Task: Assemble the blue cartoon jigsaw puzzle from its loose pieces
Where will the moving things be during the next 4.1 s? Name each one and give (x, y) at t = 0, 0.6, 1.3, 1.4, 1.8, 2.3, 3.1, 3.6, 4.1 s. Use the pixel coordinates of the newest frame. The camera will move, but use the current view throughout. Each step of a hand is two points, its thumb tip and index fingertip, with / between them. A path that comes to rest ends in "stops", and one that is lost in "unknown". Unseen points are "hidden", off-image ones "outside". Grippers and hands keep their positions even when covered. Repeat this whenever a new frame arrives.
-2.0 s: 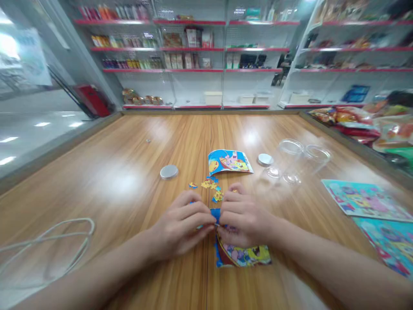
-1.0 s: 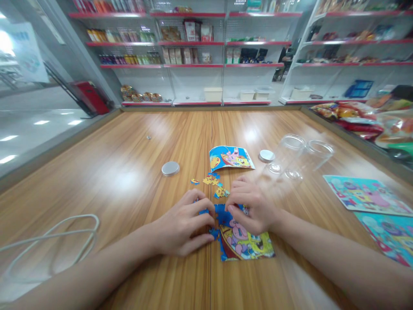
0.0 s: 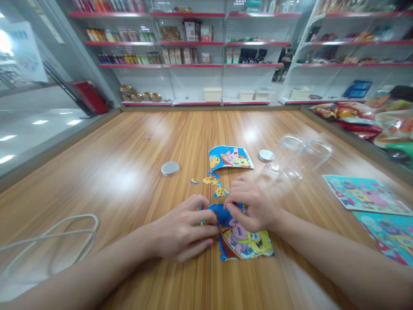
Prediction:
blue puzzle piece: hidden hidden hidden hidden hidden (217, 204) (235, 190) hidden hidden
left hand: (210, 240)/(223, 237) (199, 224)/(216, 209) (203, 216)/(209, 207) (203, 217)/(209, 208) (203, 215)/(210, 207) (203, 213)/(212, 206) (209, 237)/(228, 221) (210, 233)/(228, 221) (205, 214)/(217, 215)
right hand: (229, 207)/(231, 213) (229, 208)/(230, 213) (225, 221)/(219, 222) (225, 221)/(219, 222) (224, 221)/(219, 221) (228, 209)/(217, 209) (242, 186)/(235, 189) (234, 202)/(232, 210) (231, 205)/(223, 211)

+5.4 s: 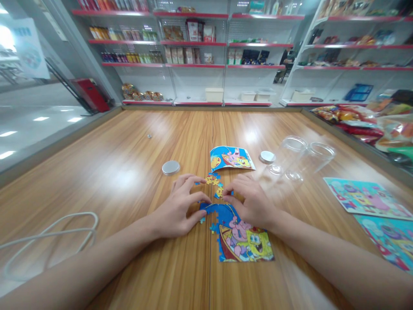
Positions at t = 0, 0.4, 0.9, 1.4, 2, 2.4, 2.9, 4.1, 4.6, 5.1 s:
left hand: (204, 211)/(209, 205) (201, 210)/(210, 205) (202, 212)/(212, 207) (210, 229)/(219, 221) (211, 241)/(212, 229) (210, 239)/(213, 228) (200, 214)/(208, 207) (204, 220)/(209, 215) (212, 241)/(214, 230) (208, 239)/(217, 231)
right hand: (225, 197)/(226, 198) (219, 214)/(217, 216) (224, 213)/(215, 216) (229, 209)/(223, 214) (226, 214)/(220, 216) (228, 208)/(221, 207) (227, 206)/(220, 206) (229, 206)/(221, 207) (233, 199)/(226, 202) (235, 199)/(229, 201)

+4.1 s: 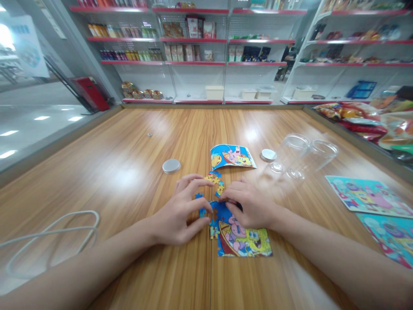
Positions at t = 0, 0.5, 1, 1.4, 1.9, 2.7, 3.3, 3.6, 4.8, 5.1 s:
blue and pale green puzzle section: (214, 230) (214, 233) (212, 232) (211, 232) (210, 230) (200, 226) stops
left hand: (205, 218)/(210, 214) (213, 239)/(215, 228) (209, 238)/(218, 229) (208, 237)/(215, 231) (210, 238)/(211, 223) (197, 214)/(204, 212) (197, 210)/(205, 209) (198, 210)/(204, 209) (197, 211)/(199, 212) (197, 211)/(200, 212)
right hand: (230, 205)/(222, 205) (234, 198)/(227, 200) (236, 197)/(230, 200) (235, 199)/(229, 202) (234, 198)/(227, 201) (228, 210)/(220, 210) (214, 241)/(207, 234) (201, 236)/(211, 223) (204, 232)/(207, 224) (202, 236)/(207, 226)

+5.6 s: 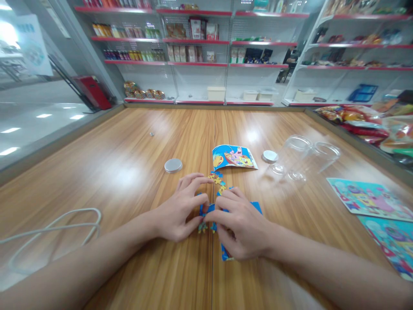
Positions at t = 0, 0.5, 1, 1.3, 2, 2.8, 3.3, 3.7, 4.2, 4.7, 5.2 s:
left hand: (198, 218)/(205, 212) (200, 215)/(215, 204) (201, 215)/(214, 206) (200, 215)/(214, 207) (195, 190)/(201, 180) (200, 190)/(204, 184) (200, 189)/(207, 185) (201, 192)/(199, 188) (200, 189)/(203, 188) (204, 192)/(207, 179) (205, 190)/(207, 178)
right hand: (220, 227)/(209, 225) (233, 213)/(223, 204) (226, 202)/(226, 203) (225, 199)/(224, 198) (234, 187)/(229, 184) (237, 189)/(235, 186) (237, 189)/(234, 189) (237, 189)/(235, 190) (233, 188)/(228, 185) (227, 192)/(221, 191) (228, 190)/(222, 187)

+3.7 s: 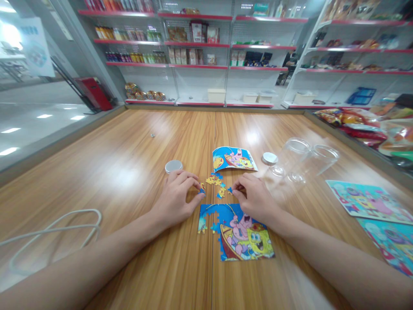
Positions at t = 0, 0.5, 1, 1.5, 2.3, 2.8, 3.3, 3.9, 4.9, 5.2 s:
yellow puzzle piece: (210, 181) (210, 181) (210, 180) (207, 184) (209, 183) (208, 191) (208, 194) (207, 196) (215, 205) (215, 203)
left hand: (201, 193)/(199, 190) (201, 191)/(204, 190) (204, 194)/(208, 181) (205, 191)/(207, 180) (204, 187)/(208, 179) (204, 190)/(205, 189) (205, 194)/(207, 191) (205, 195)/(203, 194) (212, 206)/(214, 201) (213, 208)/(209, 201)
right hand: (238, 191)/(235, 192) (233, 190)/(228, 186) (227, 194)/(221, 193) (229, 192)/(223, 189) (229, 193)/(219, 189) (230, 193)/(220, 191) (227, 194)/(220, 192) (227, 195)/(220, 191) (222, 205)/(222, 209) (222, 203)/(224, 208)

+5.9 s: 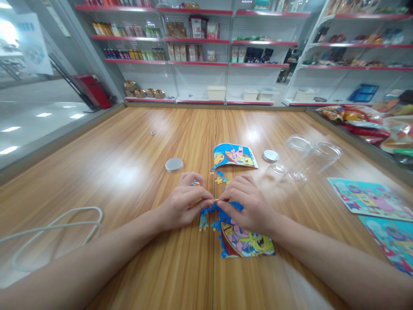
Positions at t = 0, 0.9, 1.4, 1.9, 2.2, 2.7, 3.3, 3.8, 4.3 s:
blue puzzle piece: hidden hidden (191, 188) hidden hidden hidden (192, 186) (197, 188) (209, 208)
yellow puzzle piece: (216, 201) (218, 200) (225, 193) (225, 192) (228, 188) (228, 189) (228, 189) (228, 189) hidden
left hand: (210, 202)/(212, 203) (210, 204)/(216, 199) (180, 179)/(189, 173) (199, 197)/(205, 204) (204, 213)/(209, 215) (193, 184)/(201, 186) (187, 182)/(199, 181) (193, 184)/(198, 182) (204, 207)/(213, 207)
right hand: (221, 203)/(223, 204) (222, 195)/(225, 200) (229, 187)/(233, 193) (226, 191)/(228, 194) (237, 183)/(236, 186) (241, 181)/(240, 185) (241, 181)/(240, 184) (227, 191)/(229, 187) (229, 192)/(229, 193)

